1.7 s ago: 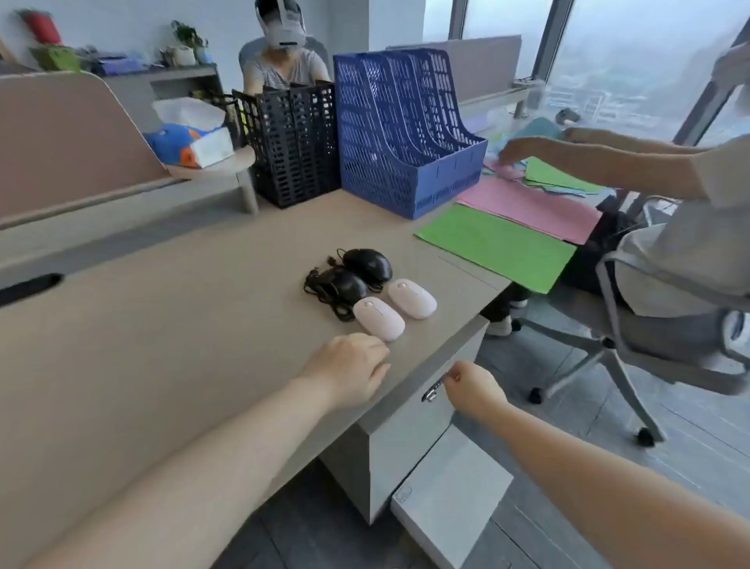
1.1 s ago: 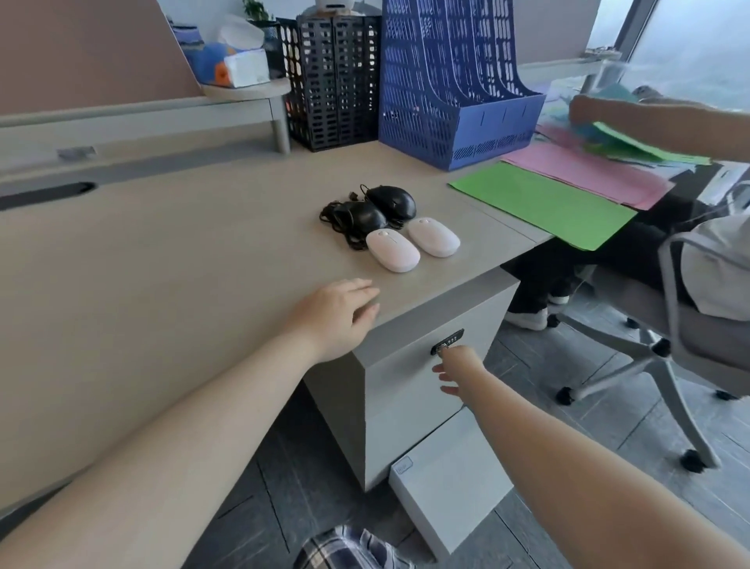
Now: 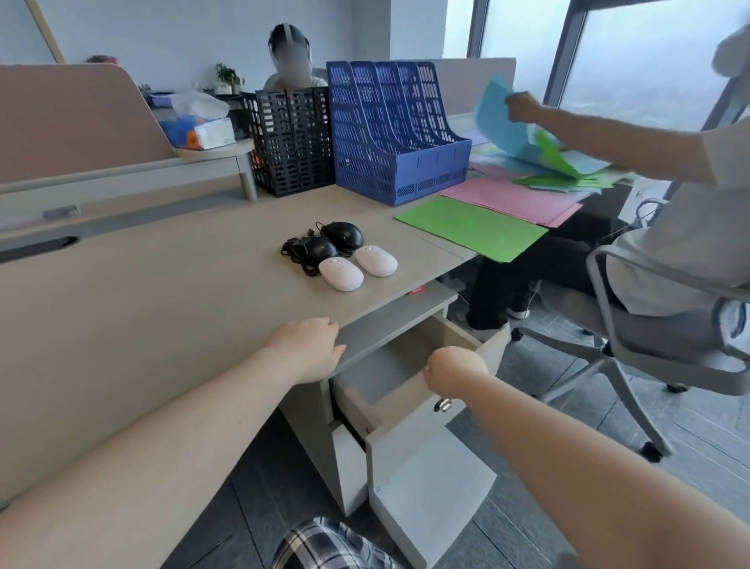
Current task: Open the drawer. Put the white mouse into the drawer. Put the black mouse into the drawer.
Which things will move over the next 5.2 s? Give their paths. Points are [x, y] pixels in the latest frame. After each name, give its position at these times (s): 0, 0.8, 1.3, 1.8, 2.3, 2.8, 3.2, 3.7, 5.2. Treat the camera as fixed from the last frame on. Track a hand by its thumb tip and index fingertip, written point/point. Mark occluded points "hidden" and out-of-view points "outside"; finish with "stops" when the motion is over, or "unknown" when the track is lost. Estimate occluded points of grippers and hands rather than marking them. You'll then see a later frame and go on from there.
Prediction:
desk cabinet drawer: [420, 397] [450, 426] stops
white mouse: [341, 273] [341, 273] [345, 274] [370, 280] [425, 366] [401, 397] [402, 397] [389, 389] [389, 389]
white mouse: [375, 260] [375, 260] [371, 258] [397, 262] [459, 326] [415, 374] stops
black wired mouse: [342, 236] [342, 236] [342, 236] [342, 236] [342, 236] [342, 236] [342, 236] [342, 236] [351, 253]
left hand: [341, 341]/[330, 331] [356, 309]/[341, 304] [361, 282]/[336, 261] [393, 295]/[357, 262] [445, 381]/[413, 344] [421, 410]/[393, 374] [418, 414]/[387, 368] [408, 350]/[403, 349] [332, 282]/[330, 269]
right hand: [433, 369]/[442, 384] [436, 328]/[447, 344] [361, 263]/[378, 242] [392, 267]/[406, 241] [456, 331]/[463, 305] [406, 382]/[412, 359] [408, 386]/[416, 360] [412, 326]/[426, 343] [361, 262]/[352, 241]

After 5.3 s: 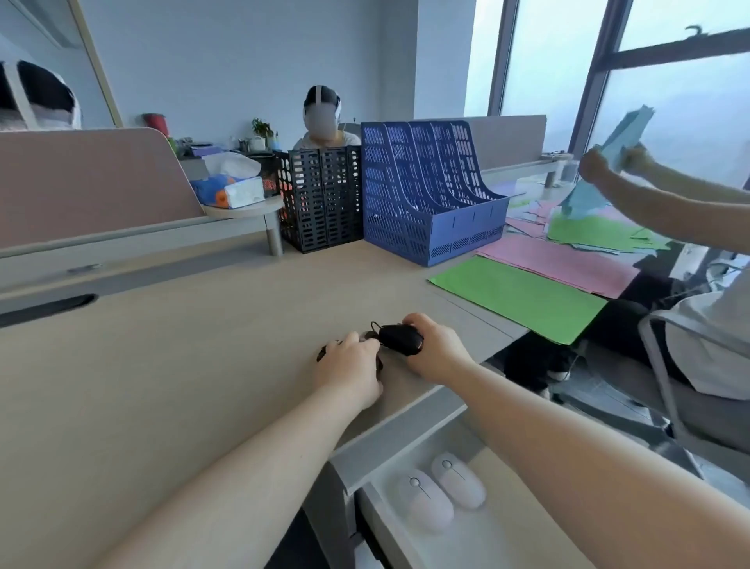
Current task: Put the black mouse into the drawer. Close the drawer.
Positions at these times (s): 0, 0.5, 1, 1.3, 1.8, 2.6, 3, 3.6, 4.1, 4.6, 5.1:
desk cabinet drawer: [492, 522] [492, 522] [492, 522] [492, 522] [492, 522] [492, 522] outside [453, 509] [430, 472] [428, 457] [429, 457]
black wired mouse: [345, 357] [457, 449] [467, 541] [455, 538] [461, 551] outside outside outside hidden hidden hidden
black wired mouse: [401, 339] [519, 433] [509, 515] [498, 531] [496, 534] [521, 544] [521, 544] [521, 544] hidden hidden hidden
left hand: [372, 375]/[372, 358] [489, 484]/[489, 457] [492, 568]/[495, 540] outside/[480, 541] outside/[485, 550] [504, 535]/[482, 503] [475, 435]/[465, 394] [389, 365]/[367, 343] [373, 355]/[354, 332] [373, 354]/[353, 332] [366, 371]/[348, 347]
right hand: [413, 351]/[403, 324] [532, 452]/[518, 419] [524, 529]/[512, 499] [508, 546]/[500, 509] [505, 562]/[488, 505] [523, 525]/[528, 512] [627, 554]/[664, 509] [518, 452]/[550, 422] [482, 425]/[471, 419] [477, 426]/[472, 413] [473, 441]/[474, 445]

